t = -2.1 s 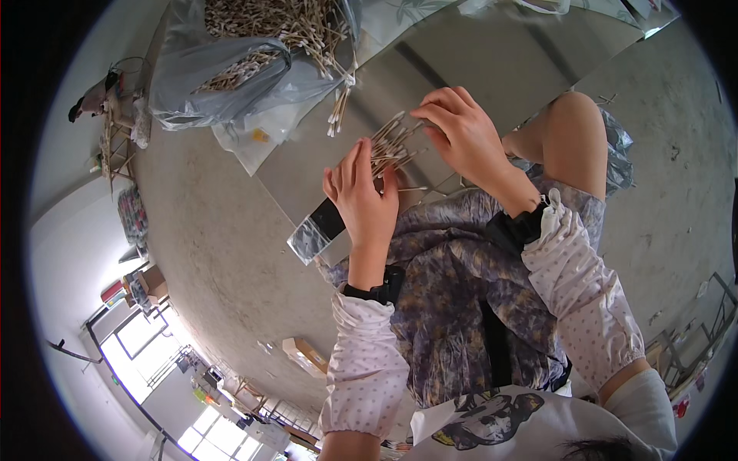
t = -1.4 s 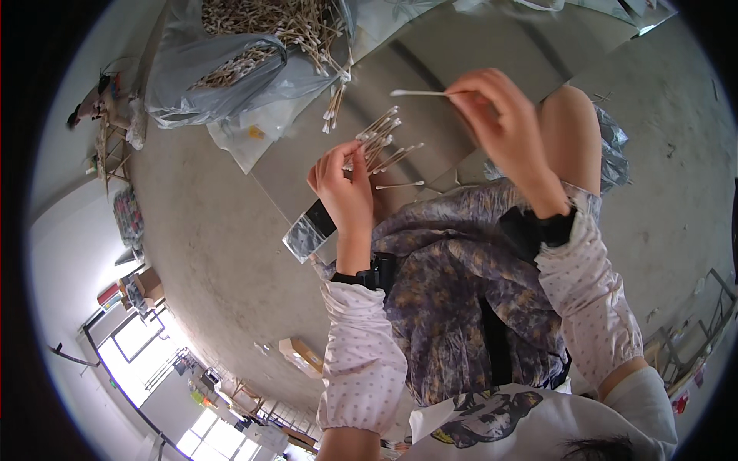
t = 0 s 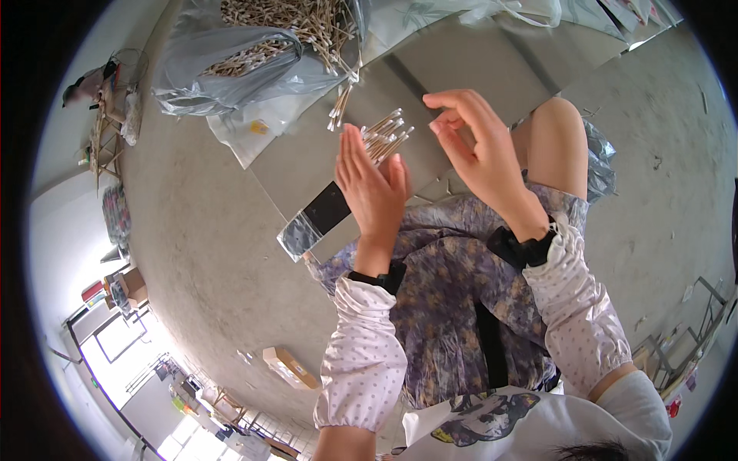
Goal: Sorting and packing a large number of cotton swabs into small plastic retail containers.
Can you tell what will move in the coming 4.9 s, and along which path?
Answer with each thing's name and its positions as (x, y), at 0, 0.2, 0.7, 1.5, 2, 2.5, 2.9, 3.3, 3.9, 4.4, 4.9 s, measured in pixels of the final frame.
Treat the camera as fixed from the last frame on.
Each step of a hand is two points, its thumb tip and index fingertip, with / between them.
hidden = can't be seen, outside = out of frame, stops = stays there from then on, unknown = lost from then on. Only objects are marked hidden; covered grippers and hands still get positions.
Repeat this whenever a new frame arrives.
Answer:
large bunch of cotton swabs: (384, 138) (380, 138) (372, 132) (383, 154) (384, 152) (378, 152) (388, 136) (391, 135) (374, 136) stops
left hand: (397, 154)/(351, 125) (422, 153)/(363, 123) (429, 152)/(368, 120) (355, 143)/(353, 135) (357, 120)/(363, 105) (343, 146)/(346, 137) (417, 146)/(365, 117) (435, 153)/(371, 124) (306, 172)/(294, 157) (305, 167)/(304, 144) (314, 155)/(318, 128)
right hand: (437, 127)/(431, 102) (441, 126)/(434, 106) (427, 121)/(420, 102) (394, 168)/(378, 113) (394, 168)/(379, 113) (394, 169)/(380, 106) (428, 130)/(410, 87) (432, 127)/(419, 88) (440, 100)/(432, 69) (417, 83)/(404, 63) (387, 97)/(369, 85)

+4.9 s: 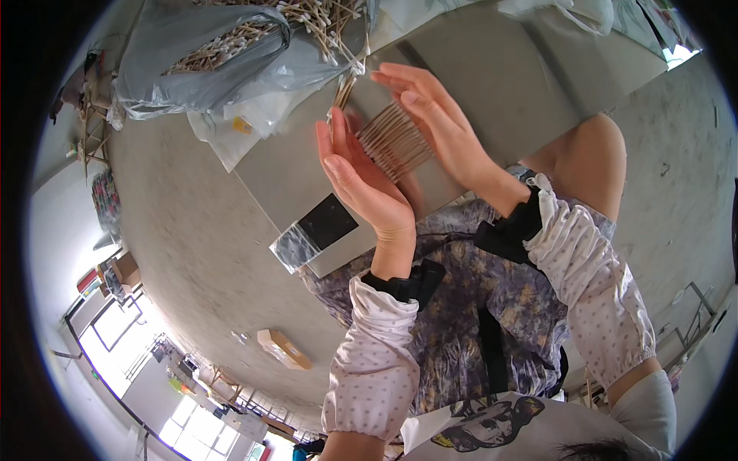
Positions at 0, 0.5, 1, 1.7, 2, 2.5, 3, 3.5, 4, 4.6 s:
large bunch of cotton swabs: (395, 142) (400, 131) (405, 139) (409, 147) (409, 148) (408, 146) (407, 151) (408, 155) (398, 155) (395, 147)
left hand: (316, 161)/(319, 120) (448, 148)/(360, 109) (451, 157)/(366, 115) (445, 162)/(373, 121) (445, 162)/(371, 122) (446, 163)/(372, 120) (447, 162)/(369, 123) (449, 174)/(373, 125) (334, 204)/(299, 186) (313, 162)/(320, 124)
right hand: (406, 91)/(383, 72) (454, 59)/(424, 42) (455, 66)/(424, 50) (410, 130)/(410, 128) (412, 131)/(412, 126) (415, 132)/(406, 120) (417, 135)/(402, 123) (442, 126)/(422, 107) (416, 192)/(395, 108) (445, 82)/(410, 60)

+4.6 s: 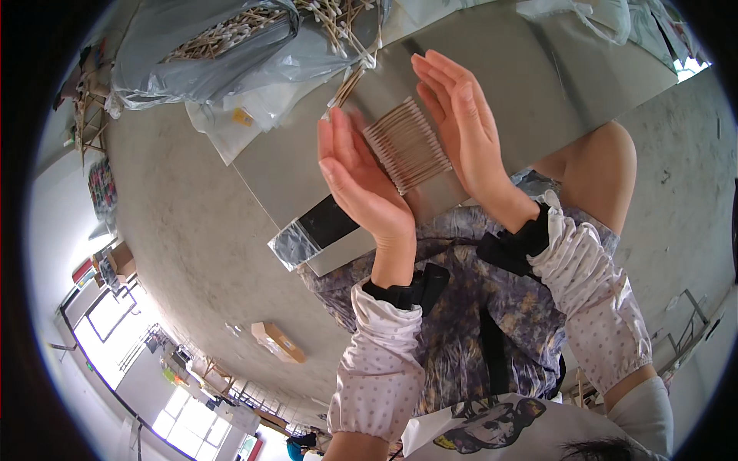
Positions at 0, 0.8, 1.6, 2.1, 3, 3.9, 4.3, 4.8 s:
large bunch of cotton swabs: (406, 145) (414, 143) (416, 140) (419, 138) (426, 133) stops
left hand: (318, 158)/(326, 117) (475, 179)/(388, 118) (469, 172)/(385, 118) unknown
right hand: (462, 81)/(424, 56) (458, 92)/(437, 71) (457, 139)/(458, 150) (457, 130)/(455, 143) (462, 114)/(451, 127) (459, 108)/(447, 118) (455, 102)/(444, 111) (452, 105)/(437, 111)

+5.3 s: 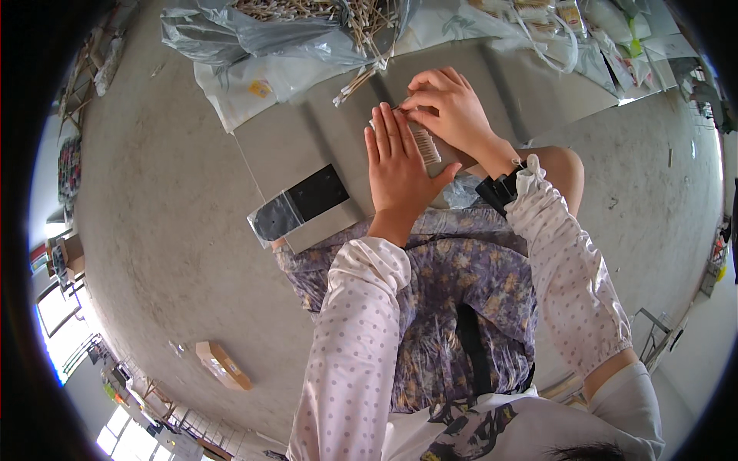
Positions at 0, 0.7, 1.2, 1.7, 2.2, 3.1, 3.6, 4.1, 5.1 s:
large bunch of cotton swabs: (422, 143) (401, 151) (341, 180) (341, 181) (330, 185) (313, 195) (298, 205) stops
small clear plastic pouch: (276, 219) (276, 219) (276, 219) (276, 219) (276, 219) hidden hidden (259, 224) hidden
left hand: (458, 164)/(396, 111) (311, 185)/(302, 163) (298, 198)/(294, 173) (286, 188)/(289, 156) (282, 185)/(286, 156) (306, 222)/(289, 188) (308, 220)/(288, 189) (347, 233)/(289, 187) (285, 166)/(285, 161)
right hand: (416, 109)/(409, 107) (401, 114)/(395, 80) (336, 144)/(322, 112) (334, 150)/(319, 120) (328, 154)/(315, 123) (310, 160)/(295, 132) (296, 171)/(280, 143) (356, 133)/(354, 105) (377, 151)/(376, 130)

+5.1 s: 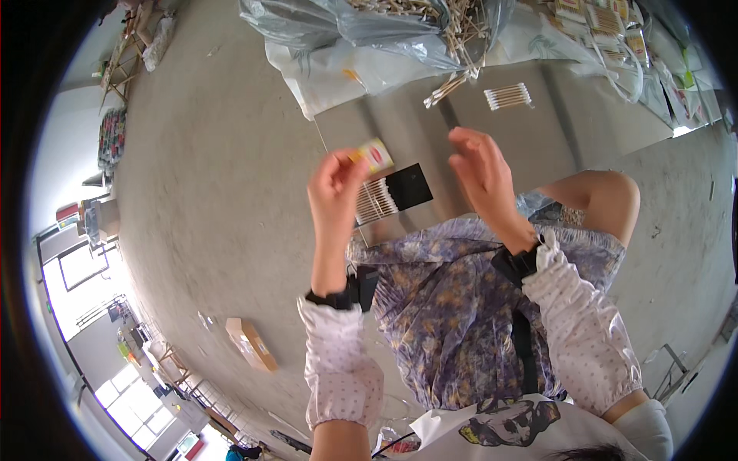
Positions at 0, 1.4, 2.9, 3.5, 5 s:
yellow label card: (371, 157) (376, 195) (381, 192) (379, 195) (361, 202)
left hand: (368, 159)/(366, 154) (365, 201)/(338, 187) (361, 200)/(341, 186) (362, 201)/(341, 187) (344, 197)/(351, 194)
right hand: (461, 157)/(463, 136) (381, 194)/(387, 182) (385, 182)/(391, 159) (392, 167)/(384, 148) (392, 169)/(381, 158)

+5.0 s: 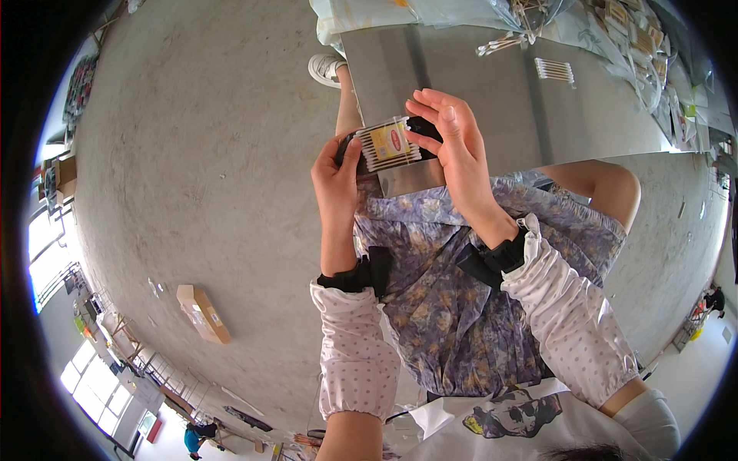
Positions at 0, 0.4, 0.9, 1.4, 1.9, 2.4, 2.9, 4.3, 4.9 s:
short row of cotton swabs: (555, 70) (555, 70) (555, 70) (555, 70) (555, 70) (555, 70) (561, 76) (534, 83) (526, 111)
small loose bunch of cotton swabs: (500, 44) (500, 44) (500, 44) (500, 44) (500, 44) (493, 46) (546, 56) hidden hidden
small clear plastic pouch: (354, 152) (354, 154) (360, 151) (376, 146) (385, 146) stops
left hand: (354, 138)/(360, 136) (354, 137)/(360, 136) (342, 134)/(349, 133) (348, 132)/(350, 143) (362, 129)/(317, 115) (481, 58)/(480, 42) (526, 63)/(527, 55) (523, 111)/(495, 51) (529, 158)/(505, 100)
right hand: (448, 106)/(422, 95) (448, 106)/(422, 99) (455, 105)/(433, 86) (430, 111)/(415, 85) (537, 125)/(531, 101) (558, 110)/(566, 89) (562, 95)/(574, 73) (560, 102)/(565, 81) (542, 113)/(545, 92)

